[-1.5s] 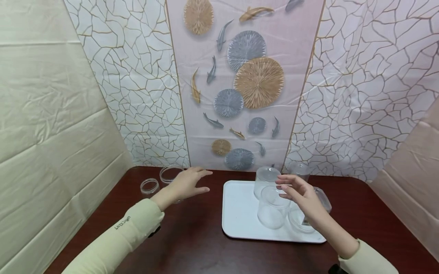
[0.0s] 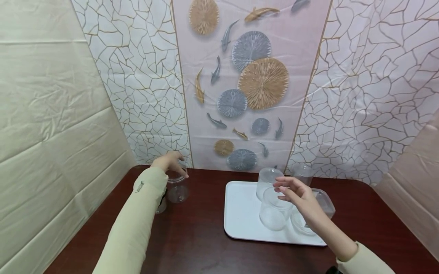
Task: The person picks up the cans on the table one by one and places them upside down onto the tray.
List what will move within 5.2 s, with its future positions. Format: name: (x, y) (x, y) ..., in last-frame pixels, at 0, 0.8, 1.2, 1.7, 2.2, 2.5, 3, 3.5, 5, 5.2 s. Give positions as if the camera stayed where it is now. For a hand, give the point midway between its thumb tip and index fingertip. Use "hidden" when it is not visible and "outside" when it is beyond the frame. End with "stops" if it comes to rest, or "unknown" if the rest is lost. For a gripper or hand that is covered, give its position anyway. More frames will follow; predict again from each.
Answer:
wide clear plastic jar: (176, 184) (176, 182) (177, 176) (181, 168) (187, 162) (196, 158) (212, 150) (230, 136) (263, 145) (263, 145)
left hand: (191, 167) (188, 169) (190, 163) (193, 156) (195, 148) (201, 145) (211, 135) (220, 122) (241, 133) (241, 134)
right hand: (280, 182) (280, 183) (281, 181) (281, 180) (283, 180) (285, 178) (289, 169) (287, 152) (287, 134) (288, 133)

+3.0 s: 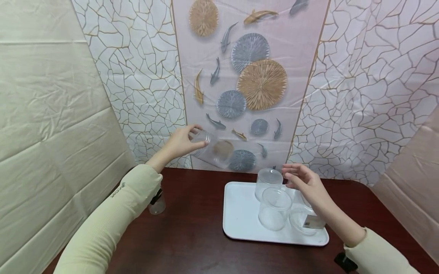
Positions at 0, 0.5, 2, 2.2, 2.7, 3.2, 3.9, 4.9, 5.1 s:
wide clear plastic jar: (211, 150) (229, 136) (261, 145) (262, 145) (263, 151) (267, 165) (268, 162) (264, 165) (261, 165)
left hand: (210, 135) (219, 123) (240, 134) (241, 135) (240, 151) (238, 172) (233, 192) (232, 210) (231, 211)
right hand: (287, 169) (286, 152) (286, 134) (286, 134) (289, 132) (284, 136) (283, 139) (277, 142) (273, 142)

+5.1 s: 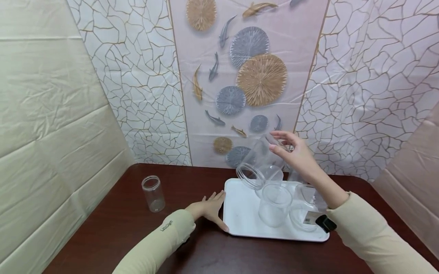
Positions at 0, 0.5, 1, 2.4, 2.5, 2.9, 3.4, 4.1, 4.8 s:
wide clear plastic jar: (261, 162) (246, 166) (241, 169) (240, 179) stops
right hand: (273, 139) (254, 147) (243, 152) (237, 164) (237, 164) (237, 163) (237, 163) (241, 154) (251, 148)

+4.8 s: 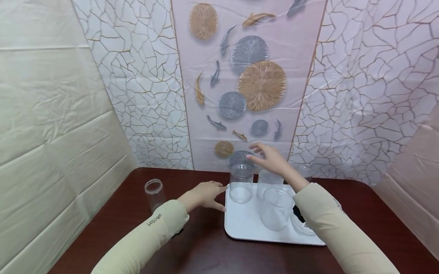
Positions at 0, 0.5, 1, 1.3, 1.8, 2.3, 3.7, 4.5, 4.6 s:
narrow clear plastic jar: (156, 196) (156, 196) (156, 196) (156, 196) (156, 196) (157, 197) (182, 180) (204, 161) (207, 160)
left hand: (231, 196) (221, 192) (202, 187) (191, 188) (176, 192) (168, 187) (183, 171) (192, 156) (194, 154)
right hand: (252, 151) (256, 156) (267, 163) (274, 169) (282, 180) (283, 183) (284, 179) (291, 169) (291, 167)

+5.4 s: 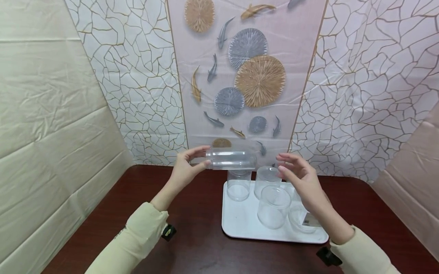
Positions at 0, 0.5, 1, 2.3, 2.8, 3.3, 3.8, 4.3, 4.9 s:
narrow clear plastic jar: (231, 158) (241, 163) (248, 168) (254, 184) (262, 188) (261, 188) (257, 187) (251, 188) (241, 197)
left hand: (215, 155) (223, 159) (230, 164) (228, 184) (231, 196) (230, 206) (231, 211) stops
right hand: (282, 161) (275, 161) (272, 161) (272, 164) (269, 166) (267, 167) (263, 167) (253, 170) (240, 181)

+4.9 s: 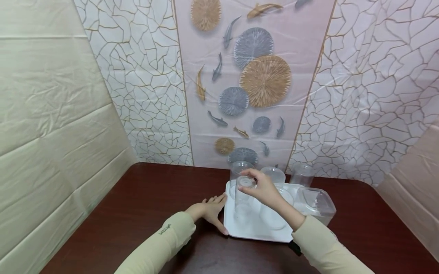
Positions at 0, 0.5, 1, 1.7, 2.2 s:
right hand: (243, 181) (241, 187) (240, 192) (238, 193) (256, 192)

